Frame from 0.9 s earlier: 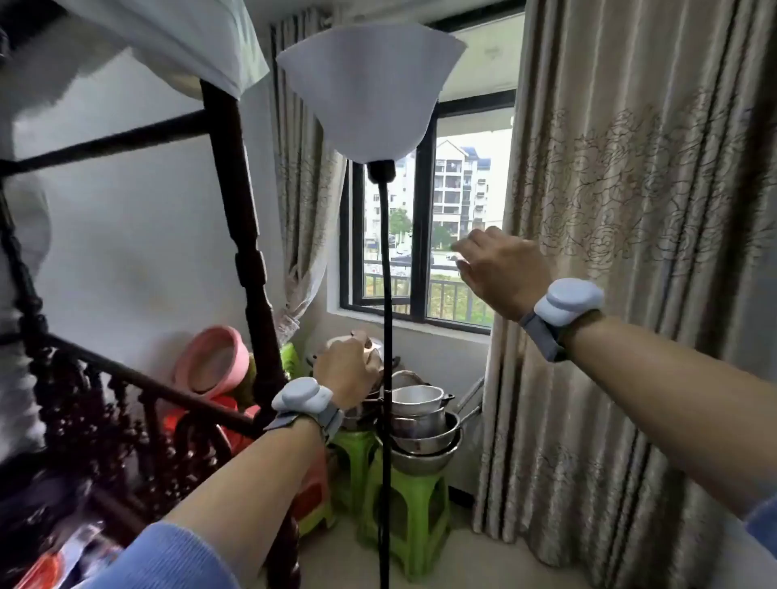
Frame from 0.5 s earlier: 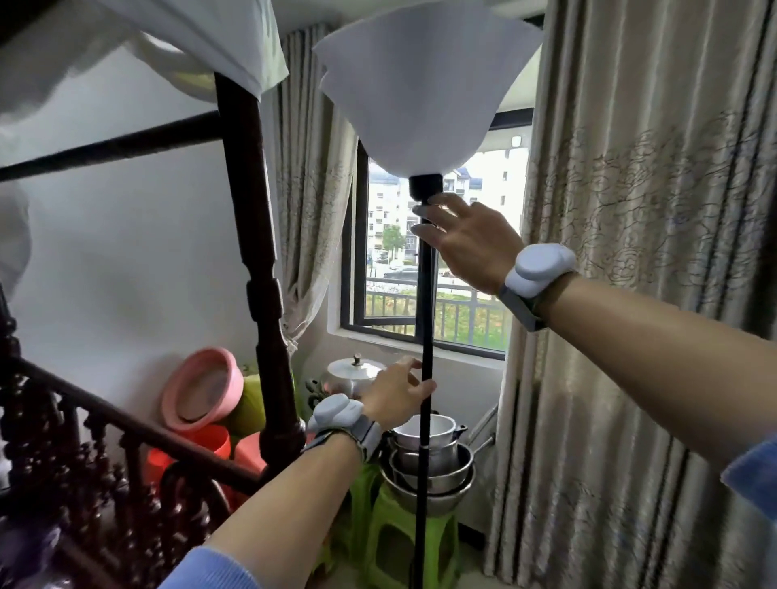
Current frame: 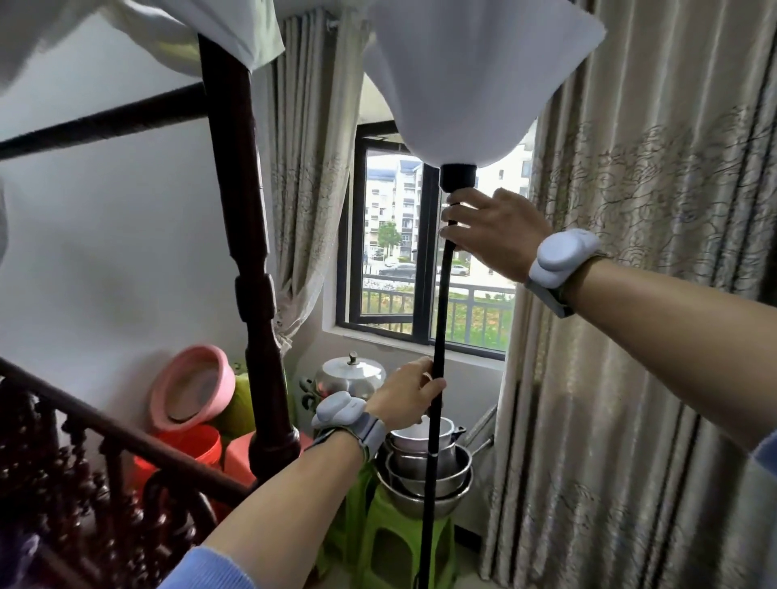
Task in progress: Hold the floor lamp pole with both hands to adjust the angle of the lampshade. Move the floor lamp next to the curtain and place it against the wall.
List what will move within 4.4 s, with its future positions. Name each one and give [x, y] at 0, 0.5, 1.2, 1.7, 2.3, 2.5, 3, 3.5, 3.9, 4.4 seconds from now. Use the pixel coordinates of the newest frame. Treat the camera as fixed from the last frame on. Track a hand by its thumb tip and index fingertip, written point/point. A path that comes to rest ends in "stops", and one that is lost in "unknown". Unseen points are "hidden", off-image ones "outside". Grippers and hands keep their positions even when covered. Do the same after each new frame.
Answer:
black floor lamp with white shade: [436, 403] [427, 413] [416, 425] [420, 444] [424, 456] [427, 460] [429, 458] [456, 458] [496, 460] [607, 414]
left hand: [442, 380]/[439, 383] [432, 376]/[429, 380] [421, 377]/[414, 390] [428, 415]/[422, 417] [434, 417]/[428, 420] [438, 419]/[430, 421] [442, 385]/[441, 392] [471, 376]/[471, 386] [525, 378]/[524, 389] [650, 338]/[632, 352]
right hand: [468, 234]/[458, 229] [478, 265]/[489, 259] [467, 297]/[471, 303] [483, 323]/[485, 334] [483, 344]/[480, 355] [484, 352]/[481, 363] [566, 434]/[561, 432] outside/[489, 586] outside [590, 536]/[618, 549]

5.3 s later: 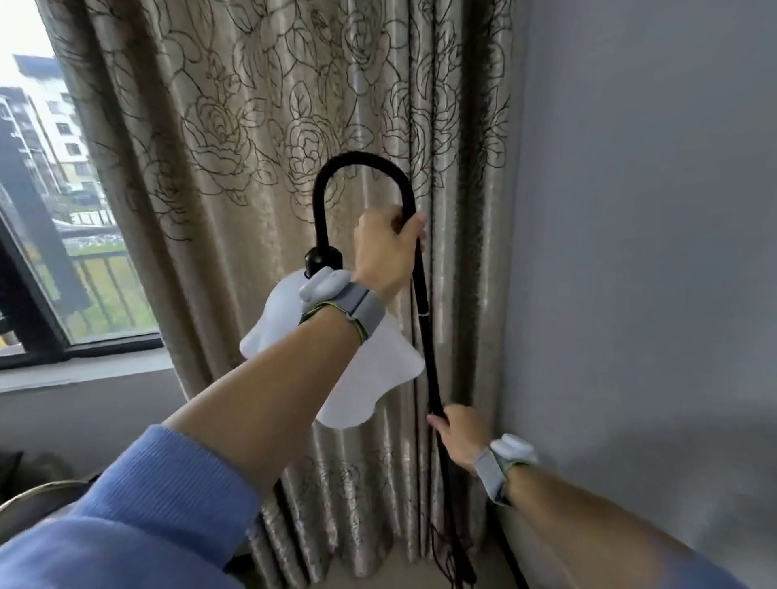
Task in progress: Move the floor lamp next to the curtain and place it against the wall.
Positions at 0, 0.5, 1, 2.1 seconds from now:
black floor lamp with white shade: [424, 316] [456, 283] [466, 262] [496, 268]
left hand: [419, 213]/[416, 236] [467, 207]/[457, 225] [479, 198]/[468, 212] [503, 209]/[498, 204]
right hand: [429, 415]/[446, 432] [450, 356]/[459, 369] [461, 327]/[467, 334] [503, 341]/[501, 339]

